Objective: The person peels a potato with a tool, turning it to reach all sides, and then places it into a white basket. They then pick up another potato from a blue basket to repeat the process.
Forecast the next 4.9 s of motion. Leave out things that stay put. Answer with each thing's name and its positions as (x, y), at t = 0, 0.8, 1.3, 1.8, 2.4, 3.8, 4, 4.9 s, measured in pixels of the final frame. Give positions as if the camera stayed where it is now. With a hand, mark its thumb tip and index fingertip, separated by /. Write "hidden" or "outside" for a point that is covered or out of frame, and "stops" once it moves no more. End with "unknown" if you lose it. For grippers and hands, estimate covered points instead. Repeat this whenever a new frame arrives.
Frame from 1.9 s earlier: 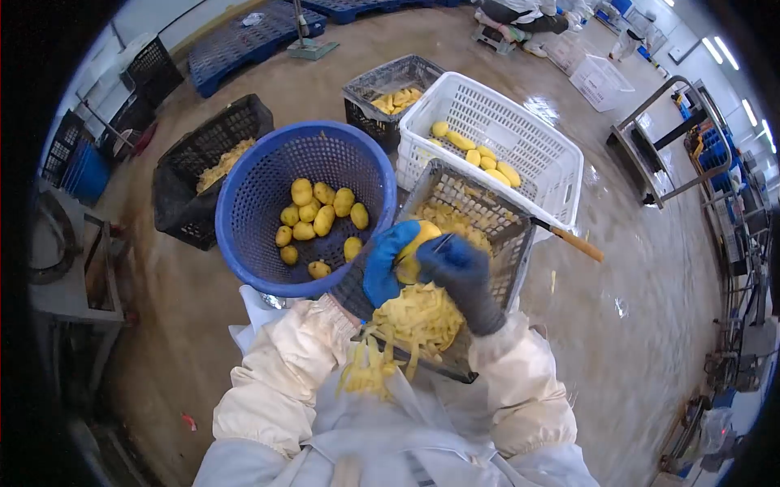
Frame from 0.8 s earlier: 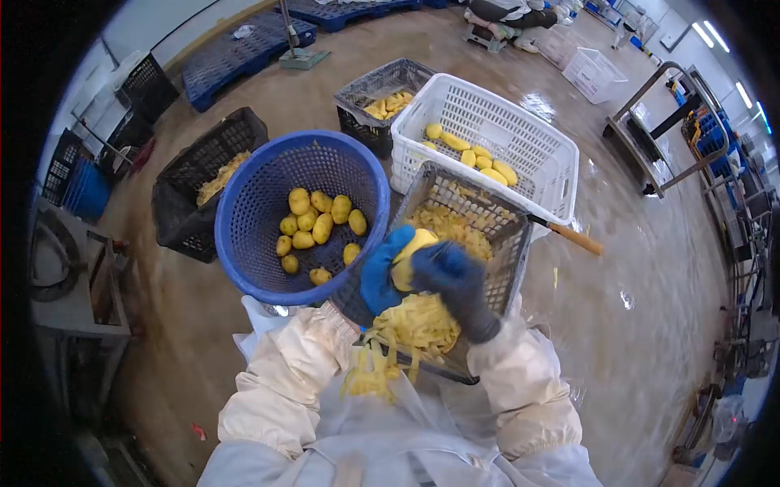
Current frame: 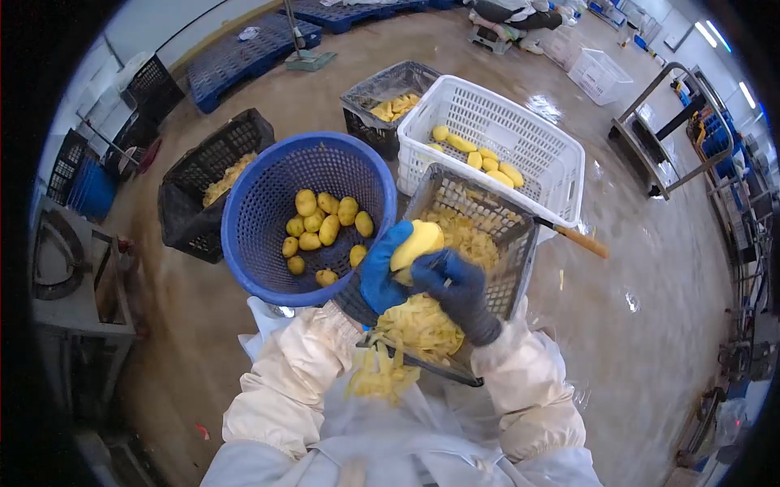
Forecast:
metal peeler: (412, 269) (432, 251) (457, 241) (494, 214) (463, 229) (412, 260) (437, 236) (452, 232)
yellow potato: (417, 248) (420, 256) (432, 255) (421, 255) (415, 250) (413, 243) (414, 251) (421, 259)
left hand: (399, 224)/(429, 227) (429, 248)/(433, 230) (420, 230)/(434, 231) (402, 219)/(430, 226) (399, 224)/(433, 231) (396, 223)/(425, 227) (407, 224)/(437, 231) (411, 234)/(444, 240)
right hand: (424, 267)/(426, 267) (464, 232)/(459, 236) (477, 229)/(470, 236) (504, 214)/(498, 220) (477, 227)/(470, 231) (421, 265)/(425, 259) (468, 227)/(463, 230) (467, 231)/(464, 231)

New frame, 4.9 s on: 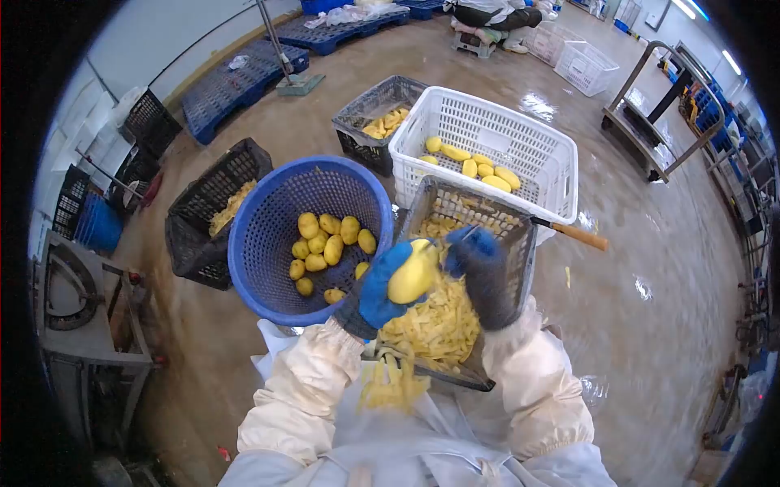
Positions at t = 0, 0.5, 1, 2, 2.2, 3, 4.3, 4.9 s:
metal peeler: (440, 242) (477, 221) (399, 280) (397, 280) (473, 213) (450, 233) (476, 214) (413, 260)
yellow potato: (413, 272) (407, 262) (405, 257) (403, 251) (408, 265) (415, 267) (407, 268) (402, 260)
left hand: (400, 248)/(434, 251) (391, 237)/(430, 242) (394, 241)/(412, 243) (382, 236)/(411, 236) (394, 245)/(422, 247) (401, 249)/(428, 241) (391, 243)/(427, 243) (389, 236)/(420, 240)
right hand: (454, 240)/(452, 240) (476, 231)/(477, 228) (414, 279)/(416, 272) (409, 284)/(413, 275) (476, 222)/(477, 219) (465, 231)/(461, 234) (490, 209)/(485, 213) (433, 250)/(431, 255)

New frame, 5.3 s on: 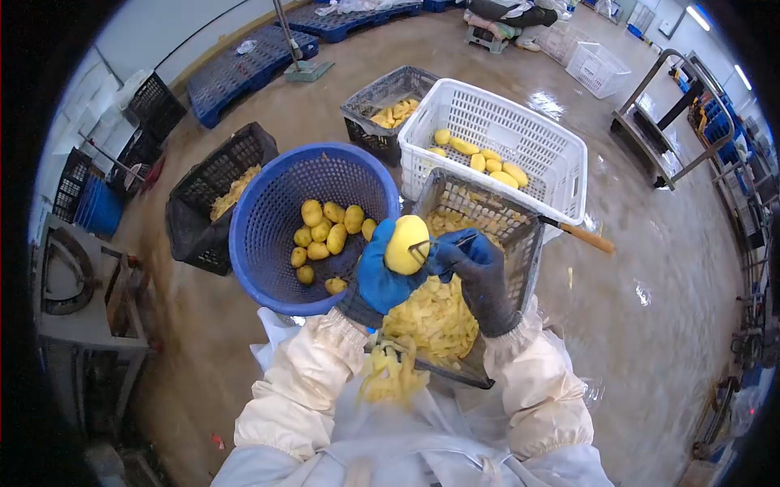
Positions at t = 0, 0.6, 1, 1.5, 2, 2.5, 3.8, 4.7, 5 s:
metal peeler: (423, 250) (417, 250) (466, 238) (517, 215) (486, 227) (462, 236) (435, 231) (468, 233) (393, 294)
yellow potato: (407, 245) (405, 248) (437, 270) (441, 257) (479, 176) hidden hidden hidden hidden
long yellow potato: (336, 239) (336, 239) (336, 239) (336, 239) (336, 239) (336, 239) (343, 208) (415, 282) (406, 260)
left hand: (385, 224)/(410, 223) (384, 226)/(411, 226) (429, 265)/(448, 236) (458, 276)/(445, 224) (486, 185)/(475, 166) (334, 180)/(340, 180) (345, 200)/(353, 188) (410, 249)/(430, 248) (401, 265)/(407, 239)
right hand: (446, 245)/(442, 246) (436, 254)/(437, 248) (493, 228)/(486, 232) (528, 217)/(522, 220) (510, 221)/(497, 225) (481, 226)/(471, 227) (449, 222)/(447, 224) (469, 229)/(467, 232) (401, 297)/(409, 291)

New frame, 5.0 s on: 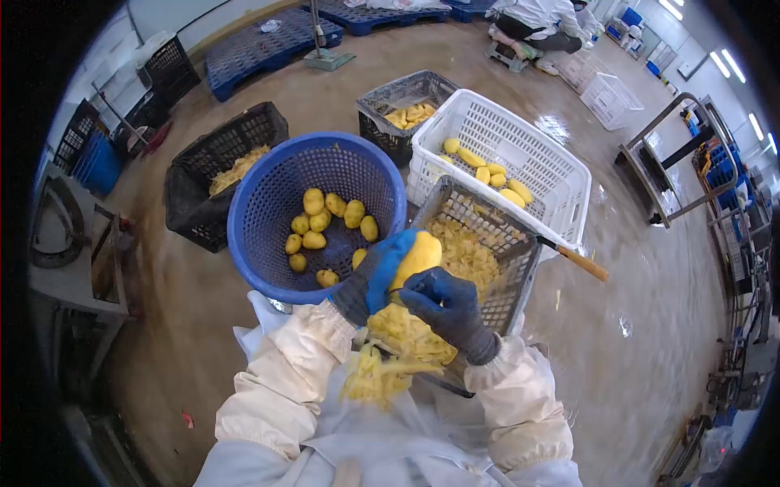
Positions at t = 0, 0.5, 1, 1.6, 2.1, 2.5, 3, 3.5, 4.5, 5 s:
metal peeler: (400, 292) (440, 262) (471, 240) (446, 249) (492, 239) (461, 244) (422, 258) (425, 265) (490, 234) (489, 235)
long yellow potato: (416, 261) (417, 262) (424, 267) (413, 259) (408, 255) (407, 247) (396, 237) (416, 267) (438, 270) (438, 271)
left hand: (410, 265)/(419, 241) (400, 231)/(428, 236) (408, 233)/(442, 245) (399, 226)/(430, 234) (402, 230)/(423, 238) (394, 224)/(417, 228) (375, 215)/(400, 218) (406, 236)/(431, 242) (445, 296)/(449, 230) (444, 294)/(449, 231)
right hand: (408, 297)/(415, 292) (463, 256)/(459, 259) (489, 235)/(483, 239) (467, 250)/(466, 248) (497, 228)/(491, 231) (475, 234)/(472, 232) (439, 251)/(440, 247) (446, 250)/(443, 251) (498, 234)/(491, 239) (505, 230)/(498, 232)

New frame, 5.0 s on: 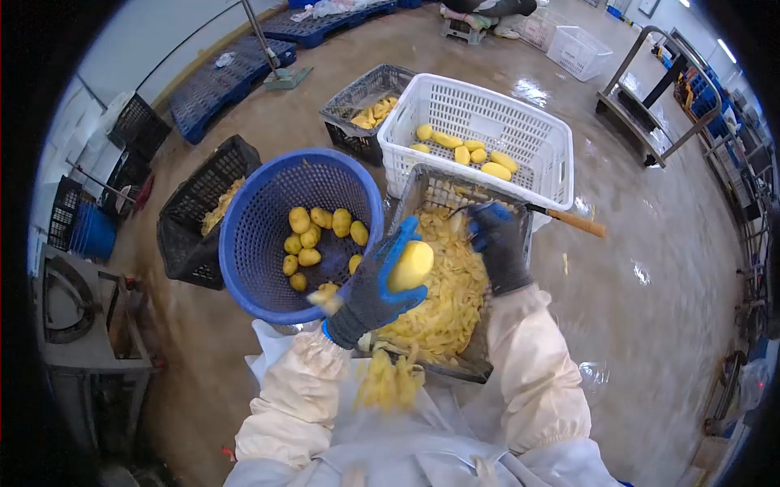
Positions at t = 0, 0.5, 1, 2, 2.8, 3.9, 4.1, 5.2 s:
metal peeler: (461, 217) (468, 206) (391, 279) (442, 229) (462, 212) (395, 280) (461, 211) (421, 237)
long yellow potato: (411, 267) (407, 277) (392, 260) (397, 263) (404, 276) (395, 264) (402, 270) (372, 236)
left hand: (422, 289)/(411, 224) (396, 272)/(427, 246) (373, 240)/(401, 237) (384, 242)/(409, 241) (400, 260)/(421, 247) (375, 237)/(413, 239) (383, 239)/(421, 244) (348, 220)/(376, 218)
right hand: (476, 209)/(471, 212) (476, 208)/(473, 205) (405, 273)/(406, 274) (456, 217)/(451, 221) (486, 207)/(477, 208) (408, 276)/(408, 271) (469, 210)/(467, 214) (438, 222)/(436, 224)

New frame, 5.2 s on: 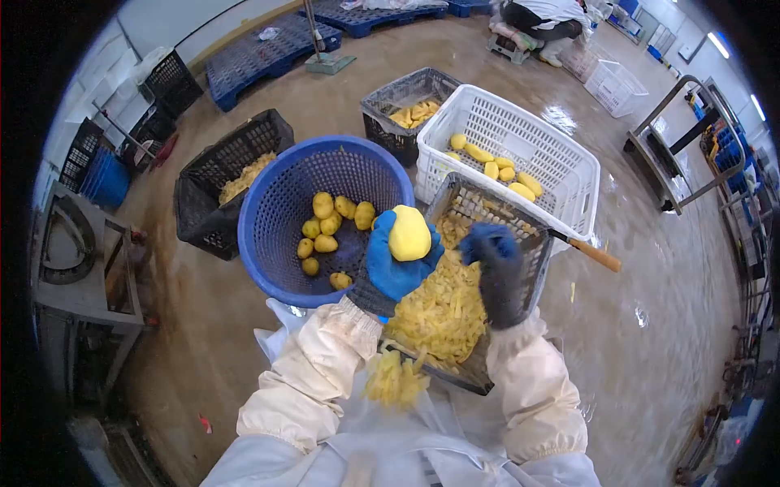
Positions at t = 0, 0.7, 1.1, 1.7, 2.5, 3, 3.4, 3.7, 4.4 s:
metal peeler: (461, 243) (495, 246) (502, 229) (450, 239) (443, 245) (502, 230) (501, 227) (432, 266) (410, 282)
long yellow potato: (409, 234) (446, 231) (514, 176) hidden hidden hidden hidden hidden hidden
yellow potato: (373, 259) (373, 259) (373, 259) (373, 259) (361, 208) (440, 294) (436, 287) (427, 269) (424, 247)
left hand: (390, 214)/(417, 217) (436, 209)/(454, 217) (503, 163)/(509, 169) (338, 227)/(338, 227) (364, 198)/(374, 192) (438, 264)/(463, 270) (433, 255)/(464, 267) (416, 239)/(443, 247) (409, 225)/(441, 234)
right hand: (479, 232)/(476, 234) (516, 232)/(506, 234) (524, 229)/(512, 229) (471, 226)/(463, 231) (457, 237)/(455, 238) (513, 219)/(507, 224) (510, 219)/(508, 225) (448, 268)/(451, 262) (426, 284)/(428, 276)

